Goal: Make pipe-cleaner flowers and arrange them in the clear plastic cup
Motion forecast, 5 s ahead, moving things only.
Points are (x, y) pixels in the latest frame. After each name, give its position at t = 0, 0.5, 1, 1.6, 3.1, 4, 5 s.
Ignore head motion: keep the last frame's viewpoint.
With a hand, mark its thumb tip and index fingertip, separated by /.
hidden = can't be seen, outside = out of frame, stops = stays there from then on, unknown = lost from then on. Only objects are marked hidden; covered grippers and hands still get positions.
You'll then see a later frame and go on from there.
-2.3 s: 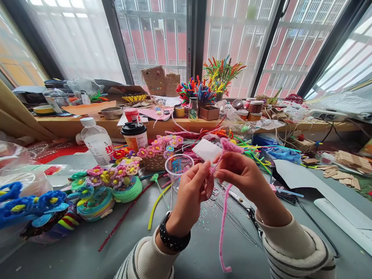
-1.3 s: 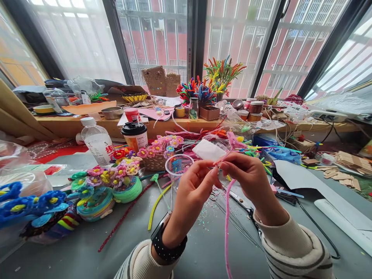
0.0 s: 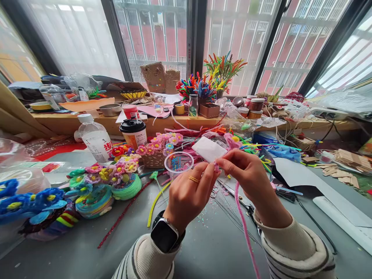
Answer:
left hand: (213, 177)/(217, 166) (212, 167)/(211, 171) (210, 163)/(210, 177) (212, 166)/(213, 168) (212, 171)/(214, 176) (213, 171)/(215, 175) (217, 182)/(215, 191)
right hand: (217, 163)/(220, 167) (215, 164)/(218, 168) (214, 165)/(215, 168) (217, 162)/(218, 166) (219, 168)/(221, 174) (215, 168)/(211, 166) (220, 179)/(214, 178)

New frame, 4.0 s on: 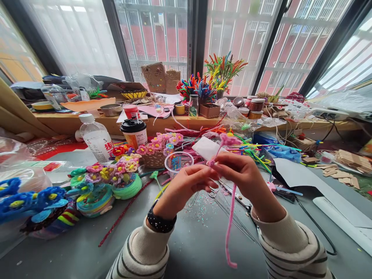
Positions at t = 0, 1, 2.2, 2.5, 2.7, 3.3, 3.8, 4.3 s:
pink pipe-cleaner flower with wire stem: (214, 160) (222, 167) (215, 157) (221, 163) (227, 173) (219, 160) (216, 155) (224, 167)
left hand: (212, 171)/(215, 175) (216, 181)/(214, 191) (211, 169)/(212, 172) (216, 178)/(216, 187) (220, 190)/(220, 198) (217, 176)/(219, 184) (211, 170)/(211, 173) (218, 184)/(216, 197)
right hand: (214, 168)/(211, 166) (220, 179)/(214, 177) (217, 165)/(215, 166) (219, 170)/(210, 165) (223, 180)/(215, 177) (218, 168)/(217, 175) (215, 165)/(214, 167) (221, 177)/(213, 171)

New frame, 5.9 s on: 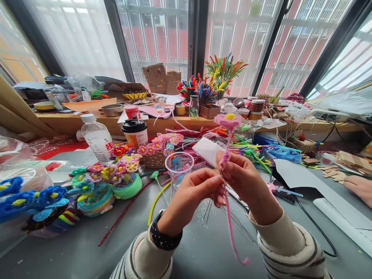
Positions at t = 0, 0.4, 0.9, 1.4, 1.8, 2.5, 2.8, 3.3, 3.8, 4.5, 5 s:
pink pipe-cleaner flower with wire stem: (225, 157) (223, 151) (225, 162) (227, 161) (217, 152) (228, 165) (219, 156) (213, 158) (211, 158) (205, 157) (203, 160)
left hand: (223, 179)/(222, 186) (210, 174)/(213, 173) (220, 193)/(218, 196) (220, 193)/(218, 199) (214, 174)/(215, 175) (223, 197)/(216, 201) (221, 181)/(215, 173) (209, 170)/(200, 180) (205, 165)/(199, 177) (203, 163)/(202, 174) (200, 163)/(200, 177)
right hand: (224, 164)/(225, 171) (221, 160)/(220, 159) (228, 172)/(223, 174) (223, 171)/(222, 177) (215, 161)/(215, 162) (223, 178)/(224, 182) (214, 168)/(218, 170) (201, 176)/(204, 180) (204, 179)/(202, 177) (210, 177)/(209, 177) (209, 172)/(211, 175)

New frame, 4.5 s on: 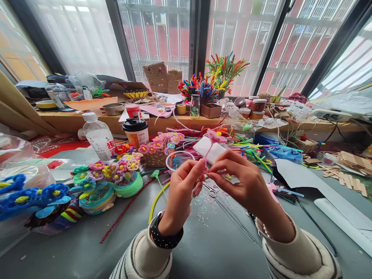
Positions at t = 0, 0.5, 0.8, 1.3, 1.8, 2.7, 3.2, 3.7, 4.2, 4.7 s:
pink pipe-cleaner flower with wire stem: (206, 156) (204, 159) (206, 157) (176, 146) (170, 137) (171, 148) stops
left hand: (204, 162)/(203, 173) (201, 162)/(201, 176) (203, 163)/(206, 169) (176, 150)/(176, 152) (168, 135)/(168, 137) (172, 154)/(171, 154) (173, 156)/(172, 152) (174, 156)/(172, 150) (173, 156)/(172, 155) (172, 155)/(170, 155)
right hand: (211, 176)/(210, 176) (210, 171)/(212, 174) (211, 168)/(214, 172) (222, 165)/(215, 162) (216, 157)/(212, 156) (203, 162)/(199, 160) (203, 167)/(199, 166) (204, 168)/(199, 166) (204, 167)/(200, 168) (206, 160)/(206, 165)

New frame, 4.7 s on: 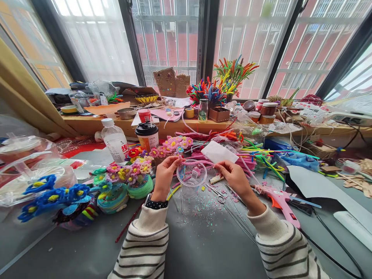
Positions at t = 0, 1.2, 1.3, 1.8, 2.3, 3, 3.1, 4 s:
left hand: (183, 160)/(181, 159) (182, 159)/(182, 159) (182, 159)/(182, 157) (180, 159)/(180, 160) (178, 158)/(178, 158) (175, 155)/(180, 156) (175, 155)/(180, 156) (181, 158)/(184, 158)

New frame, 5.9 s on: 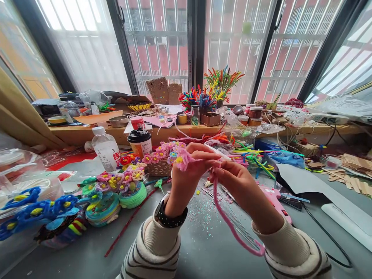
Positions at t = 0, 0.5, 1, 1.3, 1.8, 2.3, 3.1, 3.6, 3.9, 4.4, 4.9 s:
pink pipe-cleaner flower with wire stem: (201, 160) (213, 164) (212, 165) (204, 163) (196, 154) (198, 157) (190, 153) (205, 160) (203, 157) (187, 149) (194, 154)
left hand: (216, 159)/(219, 159) (211, 156)/(213, 163) (213, 165)/(213, 166) (213, 165)/(210, 167) (203, 153)/(200, 154) (201, 154)/(203, 154) (197, 151)/(194, 155) (205, 159)/(203, 161) (204, 157)/(202, 159) (192, 148)/(187, 153) (196, 151)/(197, 151)
right hand: (214, 172)/(212, 173) (218, 171)/(219, 172) (225, 175)/(227, 177) (225, 171)/(226, 174) (207, 175)/(206, 177) (204, 174)/(203, 179) (205, 185)/(196, 177) (219, 159)/(215, 162) (237, 160)/(233, 159) (197, 192)/(192, 191) (217, 170)/(216, 168)

